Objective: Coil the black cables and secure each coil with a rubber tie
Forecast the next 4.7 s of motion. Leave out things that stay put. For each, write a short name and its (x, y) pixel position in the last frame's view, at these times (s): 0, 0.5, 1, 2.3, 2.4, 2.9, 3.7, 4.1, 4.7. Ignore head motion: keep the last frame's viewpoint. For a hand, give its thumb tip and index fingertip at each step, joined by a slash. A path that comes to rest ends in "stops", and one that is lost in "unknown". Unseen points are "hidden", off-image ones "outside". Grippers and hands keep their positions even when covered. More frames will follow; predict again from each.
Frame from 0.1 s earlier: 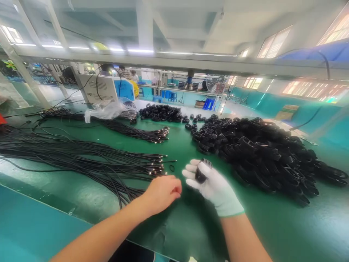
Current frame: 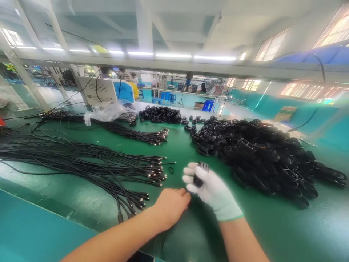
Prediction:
black cable: (200, 175) (184, 183) (176, 193) (174, 201) (176, 201) (167, 197) (127, 252) (127, 252) (145, 207)
black rubber tie: hidden (172, 185) (164, 213) (168, 209) (168, 197) hidden hidden hidden hidden
left hand: (183, 205)/(185, 206) (175, 181)/(172, 190) (157, 217)/(162, 220) (164, 205)/(163, 211) (167, 194)/(166, 198) (167, 188)/(180, 183) (158, 170)/(161, 172) (161, 172)/(161, 174) (152, 168)/(155, 170)
right hand: (195, 168)/(192, 166) (177, 179)/(176, 175) (175, 206)/(170, 198) (173, 212)/(168, 193) (178, 204)/(170, 190) (168, 215)/(158, 199) (159, 192)/(157, 187) (158, 238)/(150, 200) (158, 218)/(155, 199)

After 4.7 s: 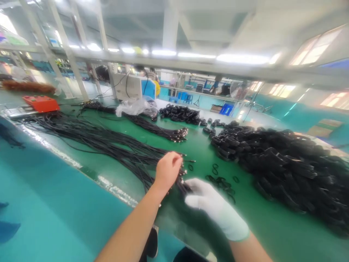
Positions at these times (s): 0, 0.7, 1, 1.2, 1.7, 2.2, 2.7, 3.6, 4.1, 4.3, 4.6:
black cable: (184, 188) (193, 176) (191, 178) (193, 177) (188, 186) (190, 184) (200, 175) (186, 175) (188, 181) (189, 181) (191, 182)
left hand: (179, 159)/(181, 161) (185, 178)/(187, 177) (191, 185)/(186, 185) (189, 181)/(186, 184) (180, 174)/(191, 173) (186, 178)/(192, 173) (177, 160)/(178, 159) (181, 175)/(191, 173) stops
right hand: (187, 201)/(182, 186) (188, 188)/(185, 174) (186, 192)/(183, 175) (189, 190)/(184, 175) (189, 191)/(180, 179) (196, 174)/(178, 183) (201, 179)/(189, 175) (188, 188)/(180, 179) (189, 184)/(180, 181) (193, 173)/(179, 181) (191, 181)/(181, 181)

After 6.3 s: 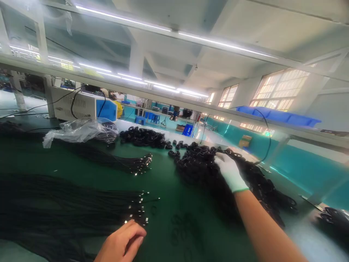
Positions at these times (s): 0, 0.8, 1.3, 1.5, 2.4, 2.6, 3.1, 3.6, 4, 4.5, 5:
black cable: hidden hidden hidden (69, 190) outside outside (181, 216) (200, 235) outside (187, 241) outside
left hand: (143, 234)/(146, 241) (71, 202)/(72, 195) (75, 189)/(76, 182) (71, 181)/(71, 175) (148, 236)/(148, 243) (156, 241)/(151, 252) (156, 227)/(157, 231) outside (164, 226)/(162, 235) (145, 259)/outside (165, 246)/(162, 244)
right hand: (213, 158)/(212, 153) (133, 237)/(130, 221) (108, 244)/(130, 211) (119, 235)/(133, 207) outside outside (220, 222)/(214, 223) (194, 211)/(185, 212) outside (195, 215)/(193, 226) outside

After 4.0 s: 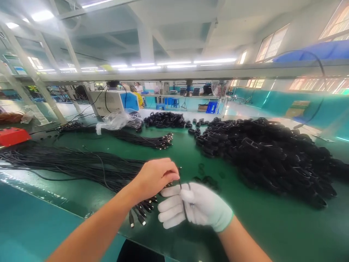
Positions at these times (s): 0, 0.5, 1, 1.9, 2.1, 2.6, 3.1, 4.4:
black cable: (184, 202) (198, 185) (183, 211) (179, 209) (187, 193) (174, 213) (181, 196) (175, 216)
left hand: (177, 173)/(177, 179) (169, 195)/(170, 202) (179, 185)/(178, 185) (173, 185)/(173, 188) (165, 182)/(165, 189) (169, 204)/(166, 200) (161, 184)/(162, 193) (171, 196)/(170, 195)
right hand: (184, 195)/(164, 196) (201, 165)/(200, 173) (184, 202)/(162, 199) (179, 200)/(169, 199) (191, 178)/(181, 174) (171, 205)/(161, 205) (183, 179)/(175, 173) (173, 204)/(161, 210)

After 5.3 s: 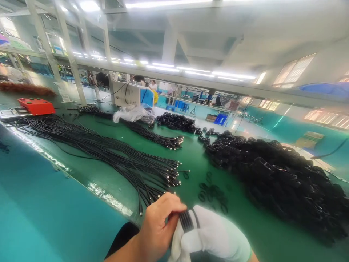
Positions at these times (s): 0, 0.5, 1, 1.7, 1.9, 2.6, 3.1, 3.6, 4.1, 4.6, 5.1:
black cable: (187, 221) (190, 244) (185, 228) (192, 203) (190, 202) (215, 185) (214, 183) (214, 189) (210, 190) (195, 195) (194, 189)
black rubber tie: hidden hidden hidden hidden hidden hidden (195, 177) (198, 188) (189, 197) (193, 194) (187, 191)
left hand: (178, 213)/(187, 213) (186, 226)/(201, 228) (181, 206)/(195, 211) (184, 191)/(190, 184) (183, 194)/(190, 188) (180, 175)/(180, 174) (196, 175)/(194, 179) (190, 180)/(188, 186) (187, 205)/(190, 197) (188, 203)/(196, 183) (184, 192)/(186, 198)
right hand: (184, 243)/(177, 257) (191, 248)/(176, 244) (183, 259)/(174, 195) (191, 202)/(179, 198) (188, 202)/(178, 199) (209, 181)/(201, 178) (210, 176)/(205, 175) (216, 197)/(202, 187) (207, 186)/(199, 184) (188, 203)/(182, 188) (188, 197)/(186, 183)

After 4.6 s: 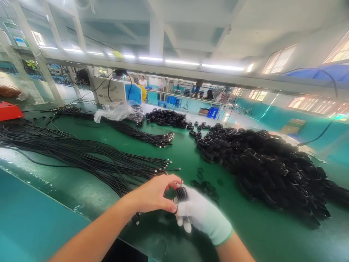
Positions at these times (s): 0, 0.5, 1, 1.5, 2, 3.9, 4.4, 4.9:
black cable: (182, 199) (181, 192) (192, 198) (186, 198) (177, 184) hidden hidden hidden
left hand: (174, 210)/(183, 185) (170, 197)/(173, 202) (183, 187)/(182, 184) (176, 186)/(189, 186) (181, 184)/(182, 182) (120, 194)/(122, 193) (112, 167)/(115, 169) (132, 144)/(140, 144)
right hand: (173, 210)/(169, 191) (175, 202)/(173, 186) (190, 213)/(179, 188) (196, 183)/(174, 196) (177, 191)/(172, 181) unknown

